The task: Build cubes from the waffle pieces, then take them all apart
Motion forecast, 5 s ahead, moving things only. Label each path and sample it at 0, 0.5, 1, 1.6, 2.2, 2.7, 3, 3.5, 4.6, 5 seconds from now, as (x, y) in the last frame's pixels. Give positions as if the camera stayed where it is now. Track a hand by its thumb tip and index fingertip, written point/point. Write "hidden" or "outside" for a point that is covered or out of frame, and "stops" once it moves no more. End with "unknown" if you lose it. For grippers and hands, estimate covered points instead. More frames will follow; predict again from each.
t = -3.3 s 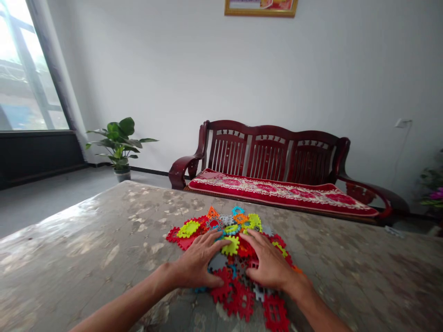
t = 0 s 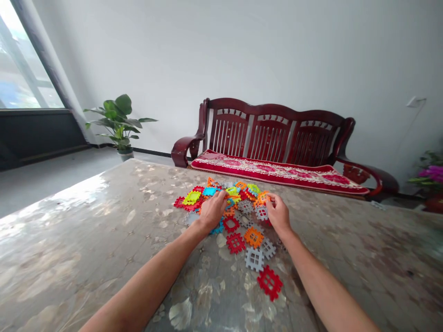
left hand: (225, 201)/(228, 198) (233, 225)/(234, 208) (228, 221)/(233, 209) (241, 256)/(241, 228) (224, 198)/(223, 193) (208, 203)/(201, 191) (205, 196)/(205, 193) unknown
right hand: (267, 200)/(265, 195) (247, 239)/(249, 216) (254, 225)/(250, 215) (250, 237)/(247, 226) (265, 205)/(268, 197) (262, 220)/(266, 202) (265, 213)/(260, 203) (260, 184)/(258, 184) (242, 180)/(239, 179) (254, 175)/(247, 180)

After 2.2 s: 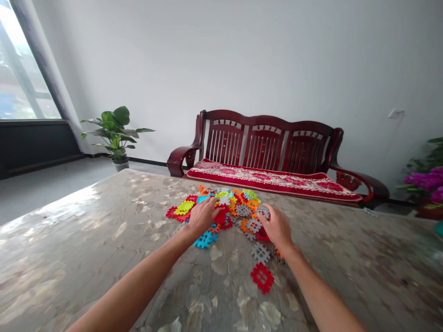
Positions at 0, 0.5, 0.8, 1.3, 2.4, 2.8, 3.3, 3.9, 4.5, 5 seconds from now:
pile of colorful waffle pieces: (230, 219) (228, 218) (226, 219) (226, 220) (226, 220) (228, 221) (227, 227) (228, 235) (225, 237) (229, 235)
left hand: (219, 208)/(218, 203) (203, 214)/(196, 201) (200, 207)/(200, 203) unknown
right hand: (260, 214)/(262, 206) (257, 230)/(261, 211) (259, 223)/(255, 213) (255, 193)/(252, 193) (236, 189)/(234, 188) (248, 184)/(241, 189) (241, 200)/(241, 197) (245, 213)/(242, 202) (246, 233)/(245, 206) (251, 210)/(258, 194)

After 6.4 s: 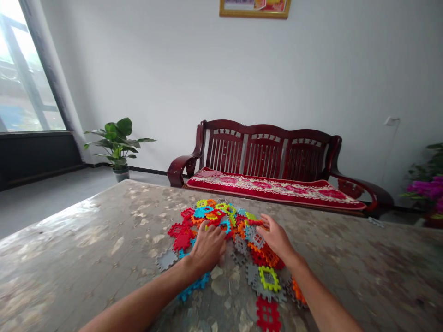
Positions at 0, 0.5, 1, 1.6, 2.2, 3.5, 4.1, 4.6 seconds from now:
pile of colorful waffle pieces: (227, 240) (226, 241) (227, 238) (229, 237) (226, 233) (227, 225) (227, 230) (225, 230)
left hand: (225, 240)/(223, 242) (210, 228)/(212, 214) (206, 285)/(221, 262) (232, 261)/(239, 241) (243, 277)/(247, 253) (199, 224)/(199, 217) (194, 202)/(193, 197) (196, 197)/(196, 205)
right hand: (259, 227)/(259, 215) (262, 270)/(261, 234) (269, 240)/(261, 225) (280, 281)/(275, 236) (260, 257)/(255, 246) (248, 228)/(245, 230) (275, 215)/(274, 210) (275, 215)/(267, 221)

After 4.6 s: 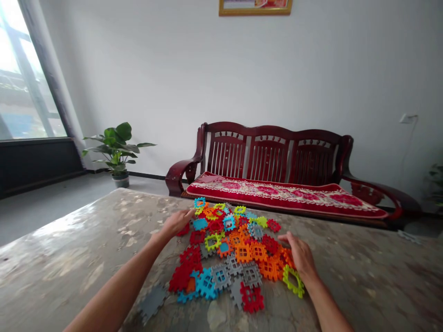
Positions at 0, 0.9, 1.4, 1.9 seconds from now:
pile of colorful waffle pieces: (228, 251) (231, 253) (236, 256) (239, 258)
left hand: (194, 210)/(195, 217) (213, 213)/(211, 213) (246, 217)/(245, 213) (267, 222)/(263, 216)
right hand: (289, 233)/(279, 239) (293, 232)/(285, 233) stops

